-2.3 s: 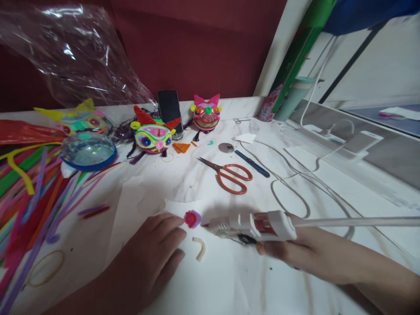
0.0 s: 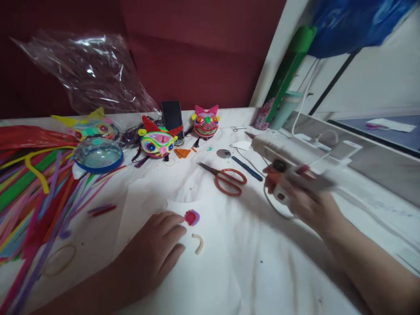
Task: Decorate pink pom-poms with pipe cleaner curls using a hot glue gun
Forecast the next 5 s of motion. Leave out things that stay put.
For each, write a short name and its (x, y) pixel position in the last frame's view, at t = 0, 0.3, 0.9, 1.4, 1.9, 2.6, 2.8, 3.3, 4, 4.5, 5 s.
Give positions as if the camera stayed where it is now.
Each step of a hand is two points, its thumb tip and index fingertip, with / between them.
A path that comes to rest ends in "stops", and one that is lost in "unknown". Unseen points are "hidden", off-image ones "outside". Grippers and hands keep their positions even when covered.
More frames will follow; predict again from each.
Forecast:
white hot glue gun: (283, 166) (251, 166) (247, 171) stops
short beige pipe cleaner piece: (200, 242) (200, 242) (193, 251) (197, 216) (196, 214) (197, 217) (197, 215) (196, 213) (197, 218) stops
left hand: (177, 242)/(188, 237) (177, 243)/(187, 237) (177, 247)/(184, 243) (177, 245)/(184, 242) (178, 245)/(184, 241) (187, 257)/(199, 245) (188, 258)/(200, 246) (182, 254)/(193, 249) (177, 244)/(186, 246) (177, 245)/(186, 246) (165, 235)/(176, 240)
right hand: (272, 179)/(264, 178) (261, 180)/(259, 175) (198, 248)/(199, 253) (207, 216)/(198, 222) (203, 219)/(195, 218) (205, 216)/(195, 217) (204, 213)/(195, 216) (205, 213)/(196, 216) (203, 225)/(193, 230) (206, 220)/(192, 227) (211, 211)/(199, 217)

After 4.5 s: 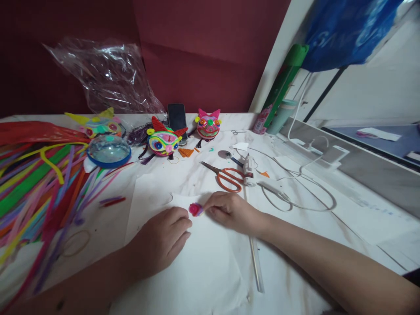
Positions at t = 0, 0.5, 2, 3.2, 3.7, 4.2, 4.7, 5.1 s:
left hand: (185, 230)/(192, 232) (174, 221)/(184, 226) (187, 237)/(198, 229) (187, 237)/(197, 232) (184, 230)/(194, 226) stops
right hand: (211, 210)/(198, 216) (215, 203)/(204, 207) (211, 208)/(202, 210) (209, 207)/(197, 206) (212, 212)/(201, 218) (205, 220)/(196, 222) (210, 211)/(200, 216) (210, 209)/(200, 213)

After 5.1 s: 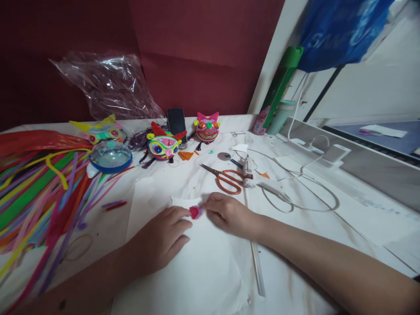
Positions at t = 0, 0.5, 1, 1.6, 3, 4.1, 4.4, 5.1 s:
left hand: (184, 233)/(192, 231) (182, 229)/(191, 226) (167, 203)/(169, 206) (140, 191)/(142, 192) (72, 217)/(74, 213) (66, 211)/(77, 206) (83, 208)/(89, 205) (103, 202)/(103, 206)
right hand: (209, 211)/(200, 215) (209, 206)/(201, 205) (216, 192)/(217, 196) (215, 192)/(214, 195) (216, 198)/(213, 202) (216, 197)/(213, 200) (215, 199)/(212, 203) (215, 202)/(211, 206)

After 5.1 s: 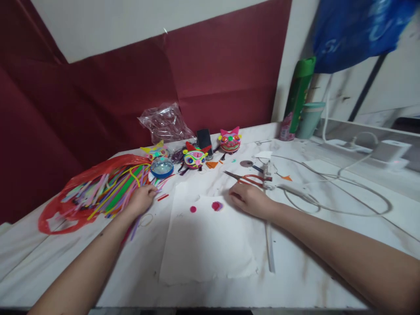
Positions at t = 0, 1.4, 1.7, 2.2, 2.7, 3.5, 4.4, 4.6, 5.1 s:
short red pipe cleaner piece: (163, 198) hidden (203, 208) (205, 212) (193, 210) (188, 193) (181, 204) (176, 200) (166, 190)
short purple pipe cleaner piece: (161, 196) hidden hidden hidden (171, 209) hidden hidden (178, 196) (165, 190)
right hand: (233, 196)/(231, 200) (233, 195)/(230, 199) (213, 195)/(209, 200) (207, 208)/(207, 214) (199, 208)/(200, 211) (197, 197)/(192, 198) (185, 208)/(182, 204) (185, 201)/(179, 190) (194, 202)/(190, 204)

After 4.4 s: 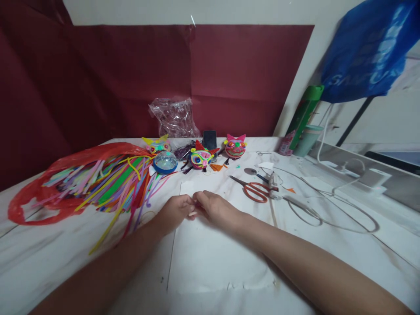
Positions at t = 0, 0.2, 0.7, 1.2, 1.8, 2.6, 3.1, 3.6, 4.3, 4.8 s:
short red pipe cleaner piece: (195, 203) (190, 198) (180, 186) (178, 192) (184, 205) (190, 220) (194, 217) (195, 209) (193, 202) hidden
short purple pipe cleaner piece: hidden (191, 195) (176, 186) (175, 189) (184, 194) (194, 207) (198, 207) (197, 201) stops
short peach pipe cleaner piece: hidden hidden (188, 204) (184, 197) (188, 202) (189, 217) (195, 213) (195, 207) (197, 207) (200, 209)
left hand: (198, 206)/(195, 208) (195, 197)/(190, 199) (186, 188)/(181, 191) (184, 191)/(183, 194) (192, 197)/(189, 202) (199, 211)/(203, 195) (199, 210)/(200, 217) (197, 201)/(198, 211) (199, 207)/(200, 212) (204, 206)/(206, 214)
right hand: (197, 208)/(193, 203) (198, 201)/(191, 188) (204, 203)/(199, 204) (190, 198)/(189, 202) (195, 202)/(187, 190) (193, 211)/(195, 214) (197, 203)/(198, 209) (201, 200)/(199, 205) (196, 210)/(193, 192) (192, 216)/(190, 191)

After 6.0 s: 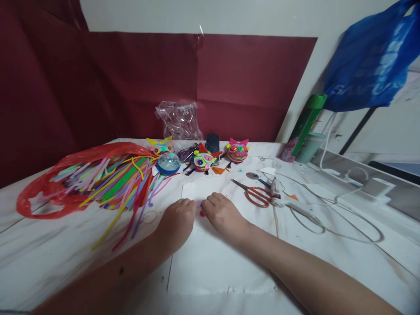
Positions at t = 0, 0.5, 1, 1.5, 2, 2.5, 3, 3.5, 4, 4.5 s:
short red pipe cleaner piece: hidden hidden hidden hidden hidden (202, 209) (198, 205) (197, 203) (175, 213) (179, 208)
short purple pipe cleaner piece: (199, 204) (200, 204) (201, 199) (201, 207) (202, 213) (206, 208) (204, 206) (196, 200) (187, 213) (187, 213)
short peach pipe cleaner piece: hidden hidden hidden hidden hidden hidden (200, 206) (200, 200) (178, 212) hidden
left hand: (188, 209)/(194, 217) (193, 206)/(192, 215) (189, 195)/(186, 208) (204, 207)/(201, 218) (202, 205)/(204, 227) (209, 212)/(204, 227) (195, 193)/(200, 206) (204, 204)/(199, 215) (173, 194)/(168, 201) (178, 206)/(175, 209)
right hand: (204, 206)/(205, 213) (206, 207)/(205, 213) (210, 201)/(208, 207) (207, 204)/(207, 214) (208, 209)/(202, 213) (207, 208)/(205, 217) (209, 202)/(205, 208) (207, 200)/(201, 199) (211, 199)/(204, 199) (209, 203)/(204, 206)

